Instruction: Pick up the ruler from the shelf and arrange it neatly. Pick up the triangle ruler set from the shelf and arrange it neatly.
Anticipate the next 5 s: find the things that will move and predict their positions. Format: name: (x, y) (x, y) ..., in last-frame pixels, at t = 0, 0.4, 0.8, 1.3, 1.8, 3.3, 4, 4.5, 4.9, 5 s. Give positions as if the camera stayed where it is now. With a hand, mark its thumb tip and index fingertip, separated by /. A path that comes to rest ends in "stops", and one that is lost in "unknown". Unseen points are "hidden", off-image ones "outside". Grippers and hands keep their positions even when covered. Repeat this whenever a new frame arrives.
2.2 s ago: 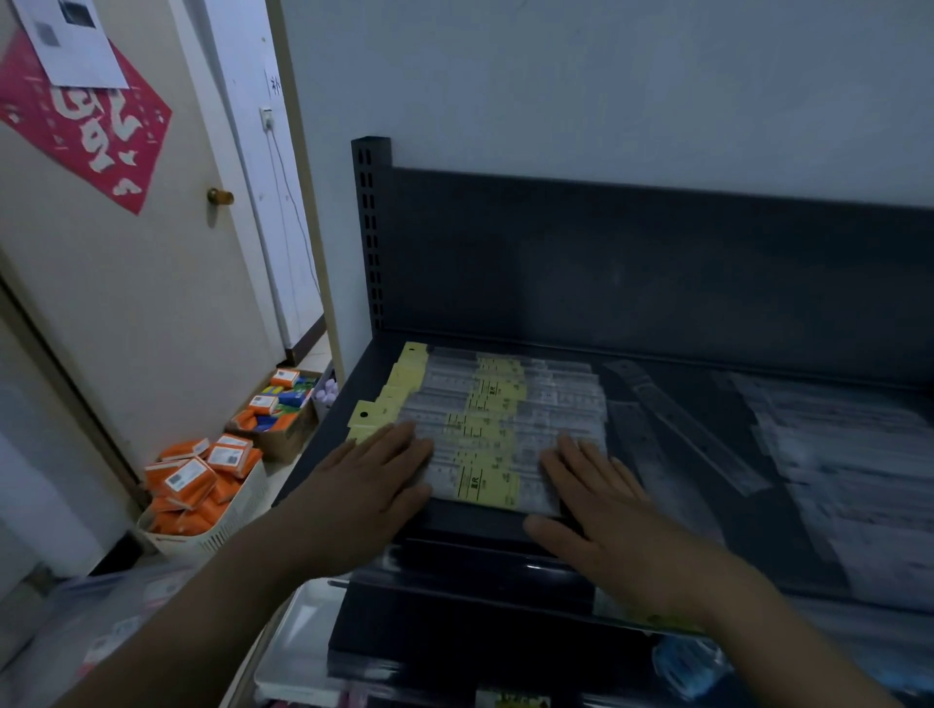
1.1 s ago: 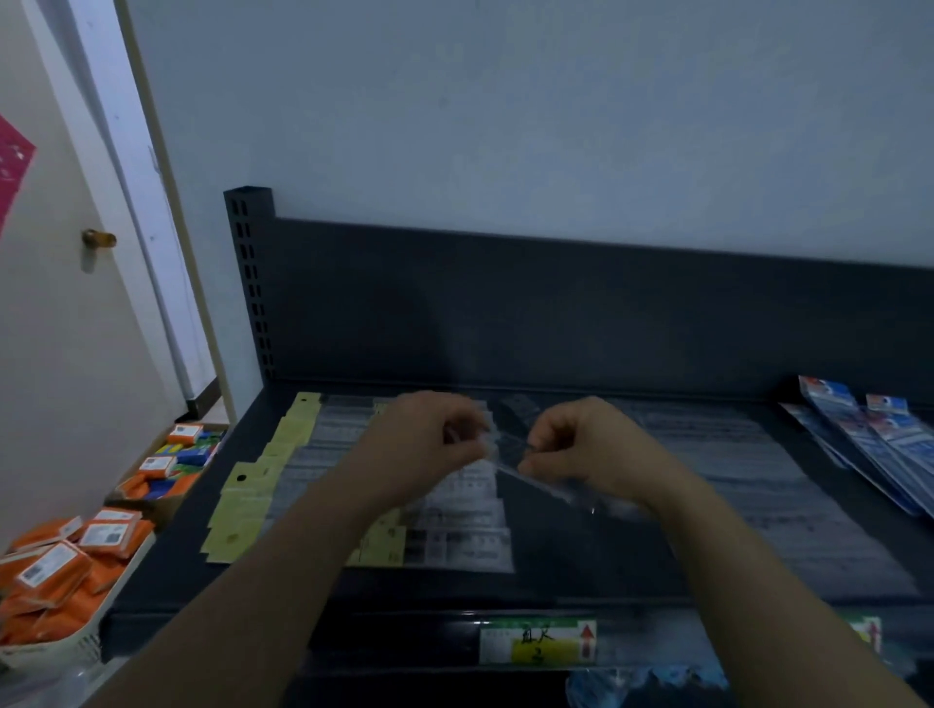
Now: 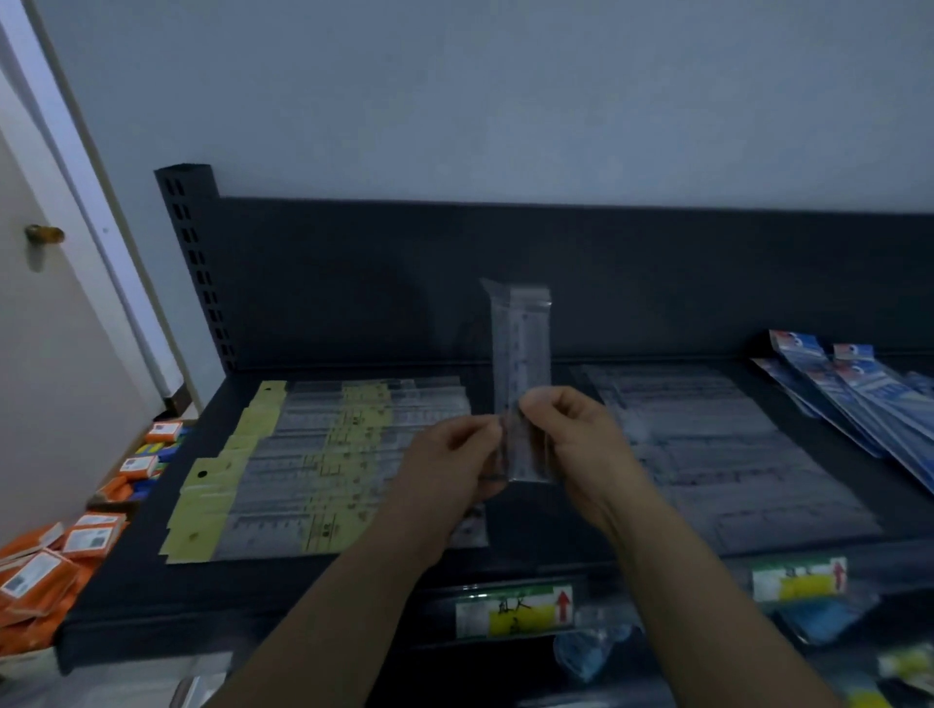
clear ruler in plastic sleeve: (518, 382) (597, 443) (800, 494) (792, 491) (793, 505) hidden hidden hidden hidden hidden
clear ruler in plastic sleeve: (525, 382) (648, 442) (924, 497) (909, 503) (905, 513) hidden hidden hidden hidden hidden
left hand: (496, 424)/(512, 424) (549, 386)/(541, 378) (717, 474)/(698, 459) (719, 484)/(694, 464) (714, 492)/(671, 454) (663, 373)/(624, 337) outside outside/(898, 413) outside/(930, 413) outside/(925, 408)
right hand: (523, 399)/(521, 409) (636, 465)/(619, 444) (832, 488)/(825, 479) (793, 468)/(777, 461) (817, 496)/(782, 461) (740, 389)/(740, 348) outside outside outside outside

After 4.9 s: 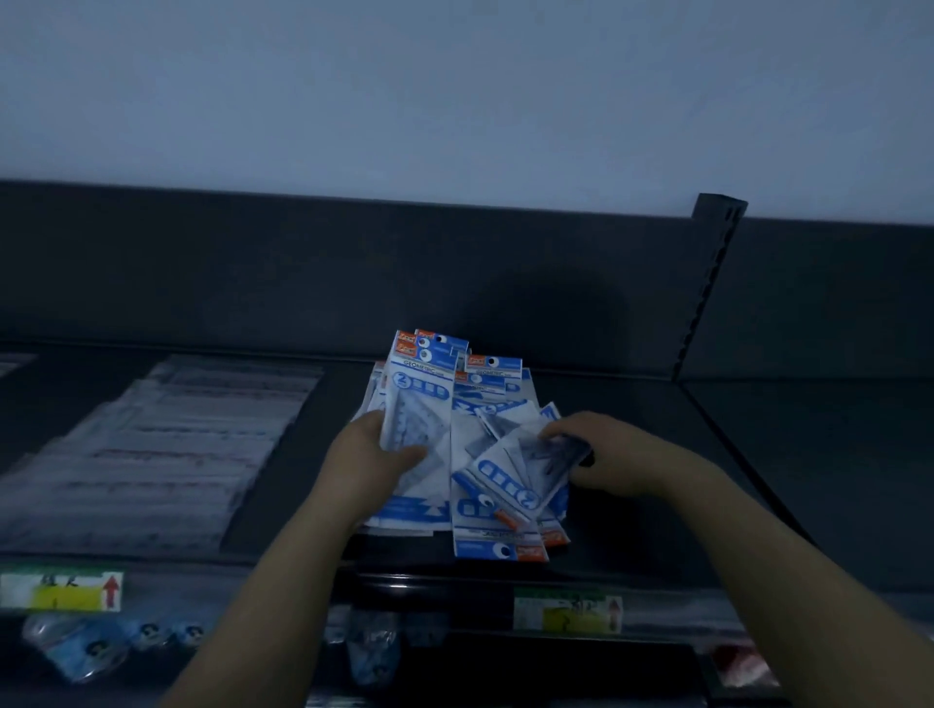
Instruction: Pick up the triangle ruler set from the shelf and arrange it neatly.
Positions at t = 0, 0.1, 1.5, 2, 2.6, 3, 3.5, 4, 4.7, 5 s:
thick stack of triangle ruler packs: (413, 434) (414, 430) (421, 422) (410, 419) (398, 429) (424, 424) (425, 415) (415, 439) (422, 431) (398, 418)
blue triangle ruler pack: hidden hidden (518, 374) (416, 412) hidden hidden hidden hidden hidden hidden
blue triangle ruler pack: hidden hidden (474, 489) (474, 489) (536, 436) (501, 428) (490, 363) hidden hidden hidden
blue triangle ruler pack: hidden hidden hidden hidden (531, 498) (531, 498) (531, 498) (515, 461) (499, 452) (466, 392)
left hand: (424, 443)/(415, 433) (417, 439)/(415, 427) (409, 426)/(414, 390) (409, 395)/(411, 386) (388, 419)/(399, 406) (441, 423)/(433, 401) (439, 409)/(430, 392) (410, 414)/(392, 392) (427, 406)/(427, 390) (397, 397)/(381, 381)
right hand: (567, 469)/(538, 438) (569, 453)/(556, 446) (523, 375)/(505, 379) (449, 418)/(434, 398) (548, 442)/(552, 438) (517, 432)/(506, 393) (505, 388)/(501, 404) (510, 434)/(541, 417) (523, 457)/(505, 437) (518, 384)/(499, 394)

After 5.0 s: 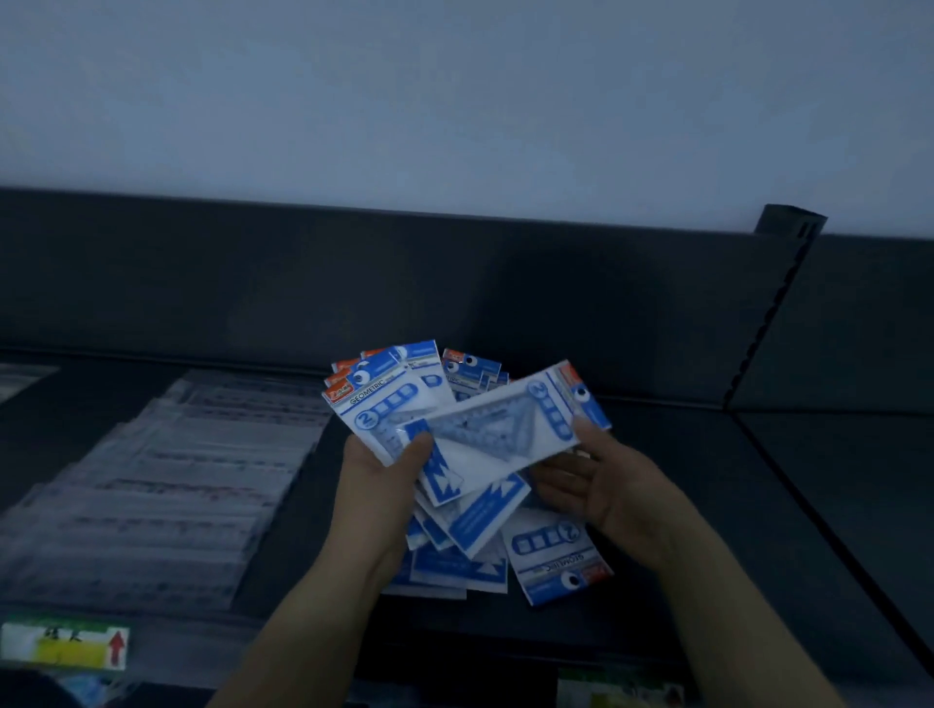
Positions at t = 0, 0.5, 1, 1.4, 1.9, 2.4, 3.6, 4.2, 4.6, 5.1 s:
thick stack of triangle ruler packs: (426, 455) (458, 488) (397, 497) (405, 497) (411, 493) (402, 479) (407, 498) (390, 508) (385, 500) (390, 510)
blue triangle ruler pack: (552, 547) (552, 547) (522, 537) (556, 546) (588, 454) (355, 480) hidden hidden hidden hidden
blue triangle ruler pack: hidden hidden (474, 487) (474, 487) (474, 487) (474, 487) (422, 483) (334, 534) (340, 502) hidden
left hand: (425, 434)/(408, 413) (453, 470)/(436, 434) (390, 479)/(378, 447) (401, 480)/(390, 447) (400, 476)/(394, 445) (406, 463)/(373, 430) (390, 489)/(386, 451) (358, 473)/(361, 445) (350, 455)/(361, 432) (372, 470)/(368, 446)
right hand: (562, 427)/(538, 433) (513, 440)/(514, 411) (511, 490)/(518, 444) (552, 502)/(564, 456) (627, 429)/(628, 435) (481, 462)/(488, 456) (472, 486)/(490, 496) (437, 450)/(445, 451) (439, 427)/(447, 427) (460, 481)/(466, 474)

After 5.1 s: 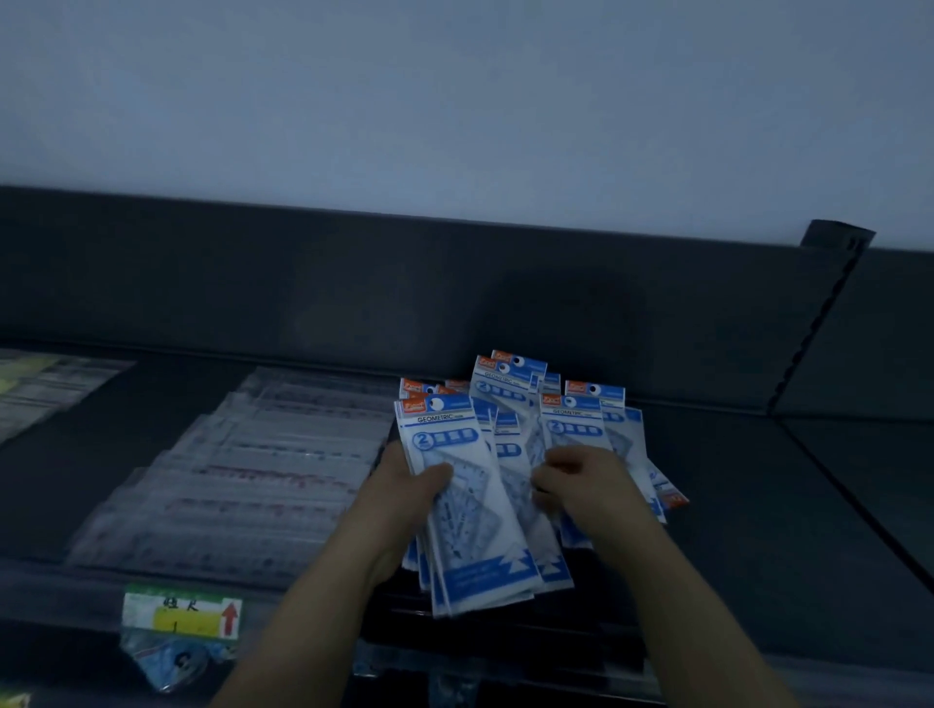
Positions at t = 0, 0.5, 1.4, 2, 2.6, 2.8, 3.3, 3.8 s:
thick stack of triangle ruler packs: (464, 501) (457, 508) (493, 492) (542, 468) (525, 465) (528, 464) (497, 464) (468, 481)
blue triangle ruler pack: (579, 438) (579, 438) (609, 481) (662, 432) hidden hidden hidden hidden
blue triangle ruler pack: hidden hidden (603, 406) (603, 406) (636, 447) (664, 418) hidden hidden
blue triangle ruler pack: hidden hidden hidden hidden hidden (581, 437) (568, 454) (585, 437)
left hand: (448, 462)/(440, 441) (437, 465)/(435, 444) (489, 462)/(467, 426) (533, 438)/(514, 409) (527, 442)/(497, 415) (529, 438)/(504, 410) (497, 449)/(471, 414) (466, 463)/(443, 431)
right hand: (533, 474)/(535, 468) (514, 498)/(519, 507) (586, 447)/(618, 436) (656, 425)/(648, 433) (609, 461)/(638, 463) (663, 423)/(663, 436) (583, 441)/(601, 431) (599, 411)/(586, 397)

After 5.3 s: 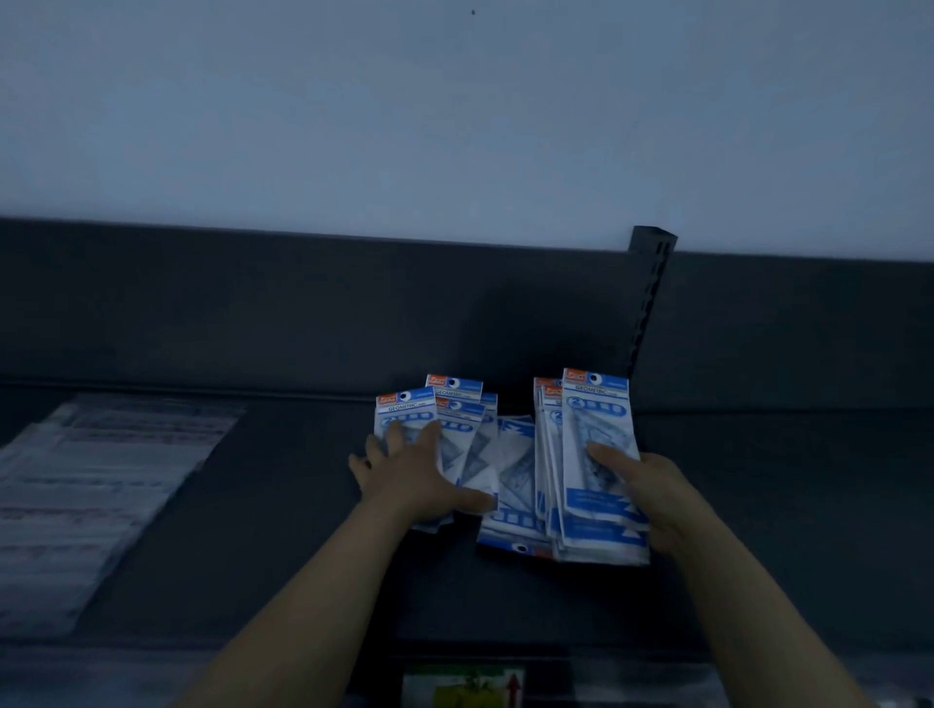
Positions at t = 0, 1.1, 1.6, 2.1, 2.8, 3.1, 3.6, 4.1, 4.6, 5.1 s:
thick stack of triangle ruler packs: (595, 467) (503, 427) (538, 482) (540, 476) (526, 427) (523, 448) (528, 470) (533, 488) (532, 488) (545, 485)
small stack of triangle ruler packs: (420, 445) (282, 444) stops
left hand: (496, 504)/(435, 416) (418, 404)/(363, 325) (488, 485)/(478, 452) (510, 501)/(507, 454) (512, 432)/(488, 397) (513, 436)/(492, 417) (526, 446)/(508, 406) (539, 494)/(505, 438) (524, 494)/(481, 439) (311, 442)/(270, 448)
right hand: (583, 447)/(583, 461) (486, 427)/(487, 404) (576, 511)/(592, 440) (574, 503)/(590, 399) (557, 448)/(553, 385) (550, 459)/(541, 421) (526, 460)/(532, 405) (550, 523)/(555, 433) (554, 512)/(569, 425) (378, 452)/(374, 455)

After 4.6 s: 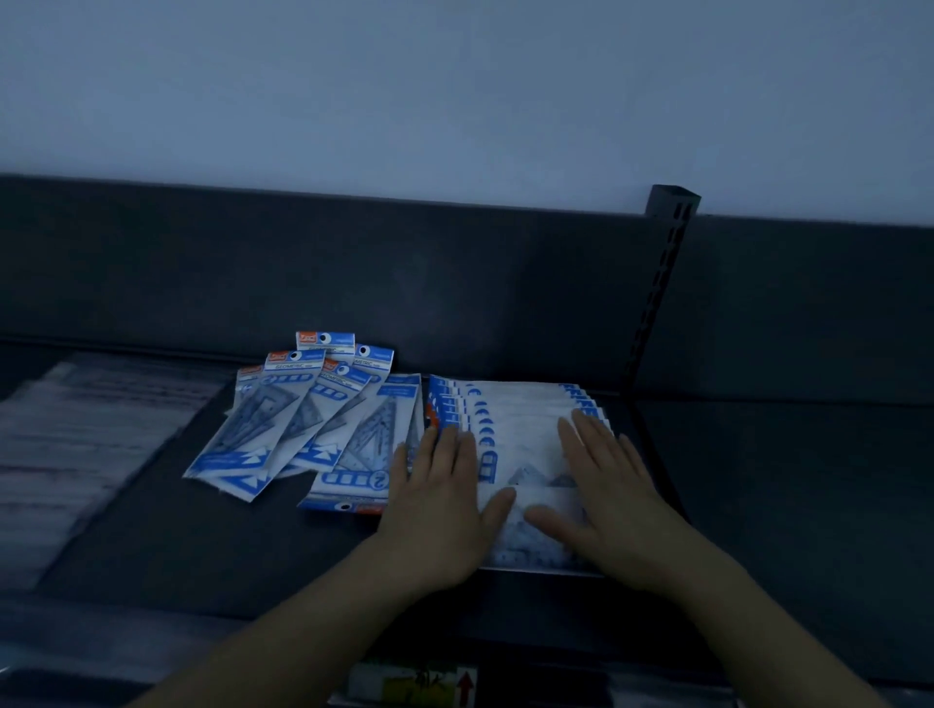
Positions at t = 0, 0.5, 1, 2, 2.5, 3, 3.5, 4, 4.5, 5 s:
small stack of triangle ruler packs: (263, 418) (259, 416) (248, 404) (186, 416) (138, 385) (149, 405) (160, 420) (171, 420) (185, 427) (176, 417)
blue triangle ruler pack: (306, 420) (306, 420) (304, 429) (291, 448) hidden hidden hidden hidden hidden hidden
blue triangle ruler pack: hidden hidden hidden (321, 364) (303, 409) (324, 403) hidden hidden hidden hidden
blue triangle ruler pack: hidden hidden hidden hidden (346, 371) (333, 378) (319, 385) hidden hidden hidden
blue triangle ruler pack: hidden hidden hidden hidden hidden hidden (236, 404) (297, 412) (290, 401) hidden
left hand: (507, 483)/(469, 421) (294, 414)/(255, 418) (261, 432)/(245, 406) (212, 441)/(200, 412) (171, 403)/(156, 386) (172, 413)/(171, 403) (158, 402)/(167, 399) (177, 412)/(175, 392) (187, 416)/(190, 391) (174, 413)/(172, 382)
right hand: (531, 507)/(564, 412) (354, 430)/(350, 432) (319, 433)/(348, 427) (338, 419)/(347, 405) (272, 425)/(354, 408) (335, 410)/(344, 426) (343, 372)/(343, 359) (307, 402)/(350, 385) (344, 381)/(342, 394) (255, 424)/(305, 413)

